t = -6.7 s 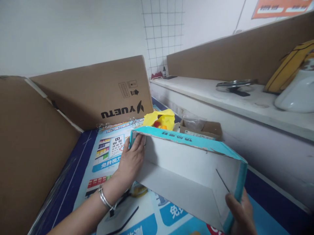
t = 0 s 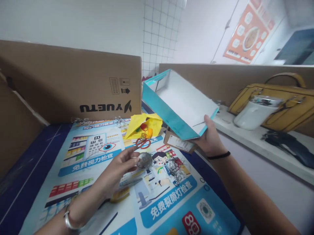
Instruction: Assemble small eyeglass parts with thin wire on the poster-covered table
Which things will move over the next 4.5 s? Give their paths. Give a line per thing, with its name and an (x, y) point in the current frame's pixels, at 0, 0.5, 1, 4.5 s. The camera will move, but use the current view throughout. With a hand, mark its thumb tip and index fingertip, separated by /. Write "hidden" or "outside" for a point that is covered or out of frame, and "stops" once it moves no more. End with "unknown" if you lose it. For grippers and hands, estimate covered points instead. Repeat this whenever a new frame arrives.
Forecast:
turquoise shoebox with white interior: (179, 104) (150, 122) (117, 119) (175, 126)
small brown cardboard box with white label: (179, 142) (179, 142) (180, 139) (186, 99)
left hand: (138, 155)/(138, 146) (153, 140)/(147, 133) (126, 132)/(124, 130) (166, 138)/(166, 135)
right hand: (204, 116)/(191, 114) (169, 142)/(164, 136) (188, 145)/(189, 141) (200, 130)/(198, 125)

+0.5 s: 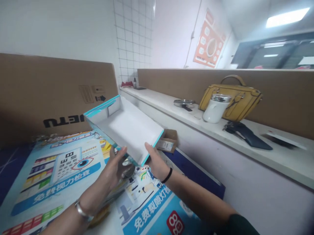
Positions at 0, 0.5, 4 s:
turquoise shoebox with white interior: (125, 129) (86, 130) (154, 129)
small brown cardboard box with white label: (168, 141) (161, 140) (158, 102)
left hand: (128, 147)/(124, 140) (99, 143)/(97, 141) (144, 142)/(145, 139)
right hand: (146, 146)/(143, 140) (169, 145)/(169, 141) (178, 129)/(176, 124)

